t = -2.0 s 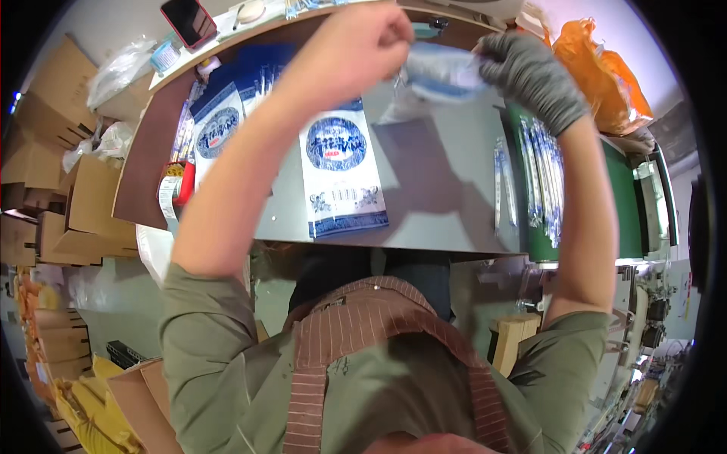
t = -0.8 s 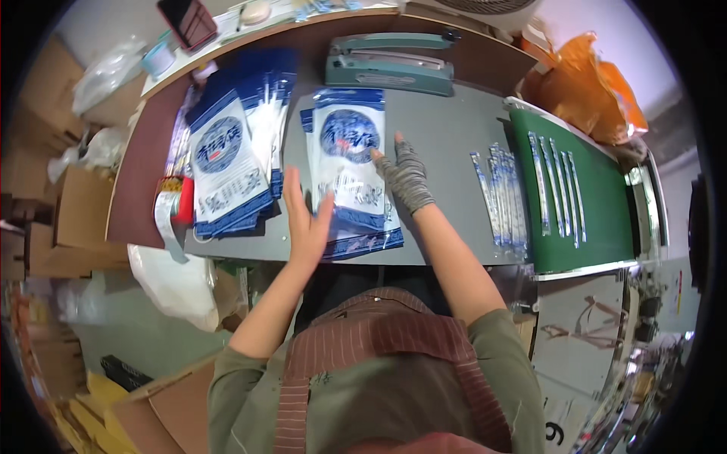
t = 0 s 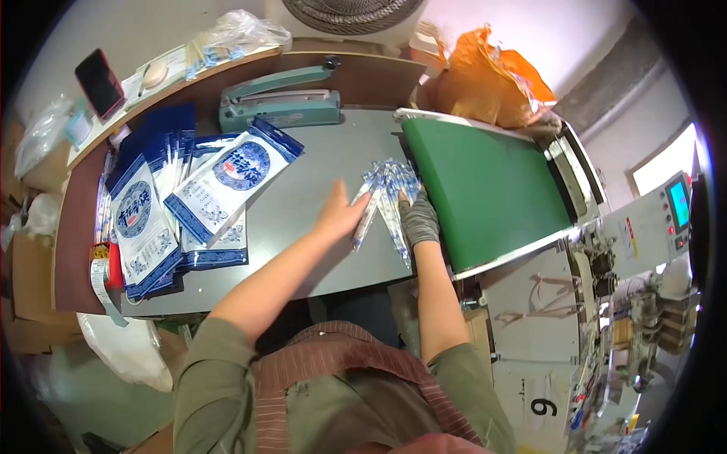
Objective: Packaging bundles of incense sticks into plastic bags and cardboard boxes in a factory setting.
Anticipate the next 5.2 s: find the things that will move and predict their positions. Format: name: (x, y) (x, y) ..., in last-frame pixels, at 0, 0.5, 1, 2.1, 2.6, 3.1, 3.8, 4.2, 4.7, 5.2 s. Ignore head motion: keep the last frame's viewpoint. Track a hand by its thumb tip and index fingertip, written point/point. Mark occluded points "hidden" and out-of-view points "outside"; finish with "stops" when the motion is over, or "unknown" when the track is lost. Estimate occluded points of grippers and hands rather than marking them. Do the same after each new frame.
blue and white printed plastic bag: (141, 221) (141, 221) (141, 221) (238, 203) (295, 210) (313, 251) (319, 121) (219, 199) hidden hidden
bundle of wrapped sticks: (389, 207) (369, 145) (295, 281) (327, 320) (338, 316) (324, 323) (310, 147) hidden hidden hidden
pinkish cloth strap: (553, 302) (553, 302) (553, 302) (553, 302) (553, 302) (553, 302) (553, 302) (553, 302) (553, 302) outside
left hand: (373, 196)/(344, 178) (386, 191)/(327, 132) (327, 311)/(334, 294) (284, 242)/(278, 242) (316, 265)/(318, 250) (328, 327)/(337, 319) (271, 63)/(278, 57) (250, 263)/(256, 261) (419, 345)/(425, 336) (562, 393)/(551, 388)
right hand: (403, 195)/(425, 187) (362, 171)/(362, 157) (287, 233)/(286, 206) (328, 264)/(325, 262) (312, 270)/(307, 264) (330, 337)/(337, 319) (363, 49)/(371, 46) (439, 242)/(434, 231) (552, 319)/(562, 320) outside

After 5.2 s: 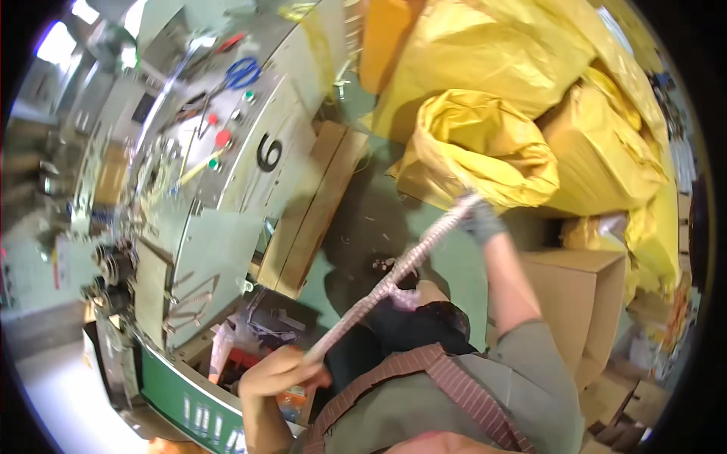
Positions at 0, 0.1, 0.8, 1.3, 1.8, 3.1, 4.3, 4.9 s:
pinkish cloth strap: (392, 281) (456, 267) hidden hidden hidden hidden (22, 138) hidden
left hand: (301, 363)/(309, 371) (348, 334)/(344, 330) (461, 154)/(458, 153) (446, 160)/(446, 163) (443, 154)/(450, 160) unknown
right hand: (463, 198)/(459, 212) (560, 179)/(546, 206) (471, 183)/(474, 184) (494, 177)/(497, 178) (584, 122)/(585, 127) unknown

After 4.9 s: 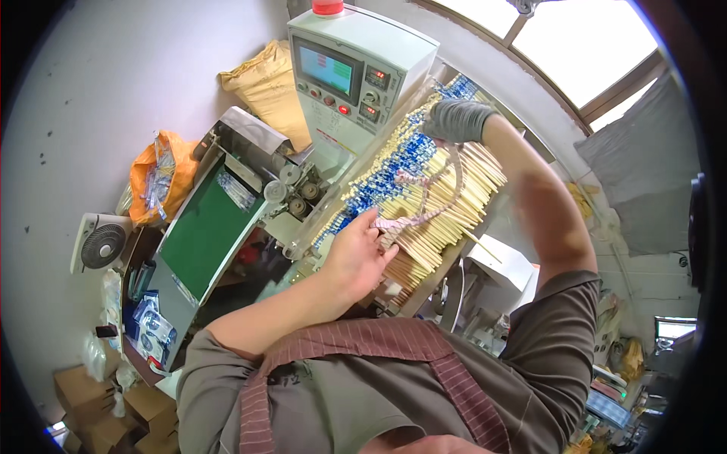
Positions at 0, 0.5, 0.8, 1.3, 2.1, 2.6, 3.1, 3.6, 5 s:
bundle of wrapped sticks: hidden hidden (215, 223) (215, 223) (215, 223) (215, 223) (217, 234) (228, 227) (201, 337)
pinkish cloth strap: (437, 204) (266, 223) (306, 241) (359, 264) (222, 323) (268, 307) hidden hidden hidden
large bundle of blue-tipped bamboo sticks: (437, 193) (418, 188) (418, 188) (418, 188) (418, 188) hidden hidden hidden hidden
left hand: (368, 212)/(385, 213) (78, 303)/(96, 307) (185, 284)/(217, 277) (381, 281)/(392, 256) (209, 324)/(222, 316) (222, 314)/(234, 306) (220, 234)/(202, 234) (205, 226)/(207, 230) (171, 367)/(168, 364)
right hand: (424, 135)/(434, 132) (583, 233)/(533, 212) (493, 223)/(511, 192) (490, 137)/(495, 133) (422, 163)/(424, 148) (264, 313)/(262, 305) (314, 260)/(318, 255) (219, 228)/(218, 225) (180, 336)/(182, 336)

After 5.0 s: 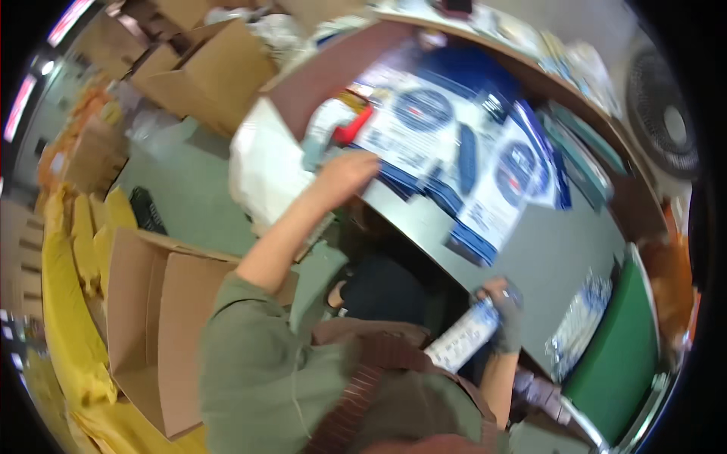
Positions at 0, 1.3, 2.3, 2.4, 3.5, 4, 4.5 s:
blue and white printed plastic bag: (411, 127) (458, 255) (562, 291) (556, 286) (542, 303) (618, 273) (618, 238)
bundle of wrapped sticks: (468, 334) (485, 382) (501, 377) (502, 374) (476, 355) (611, 273) (610, 241)
left hand: (373, 178)/(381, 169) (508, 313)/(506, 310) (519, 328)/(524, 323) (521, 333)/(528, 326) (493, 356)/(504, 353) (649, 251)/(666, 245) (647, 211)/(661, 207)
right hand: (497, 291)/(493, 291) (537, 365)/(528, 359) (560, 372)/(555, 363) (559, 365)/(554, 356) (488, 372)/(501, 355) (648, 296)/(660, 268) (669, 211)/(669, 195)

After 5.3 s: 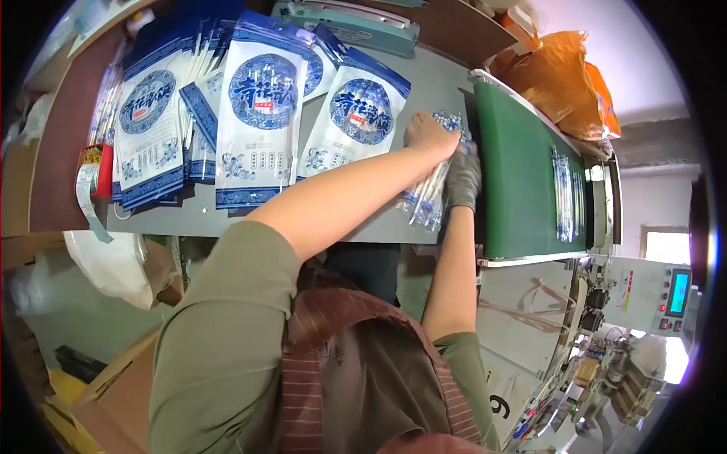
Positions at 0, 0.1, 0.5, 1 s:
bundle of wrapped sticks: (434, 176) (424, 170) (486, 164) (361, 266)
left hand: (454, 131)/(416, 114) (460, 128)/(421, 117) (485, 201)/(488, 128) (291, 250)/(290, 223)
right hand: (461, 139)/(461, 145) (454, 131)/(436, 130) (489, 162)/(513, 118) (364, 205)/(357, 199)

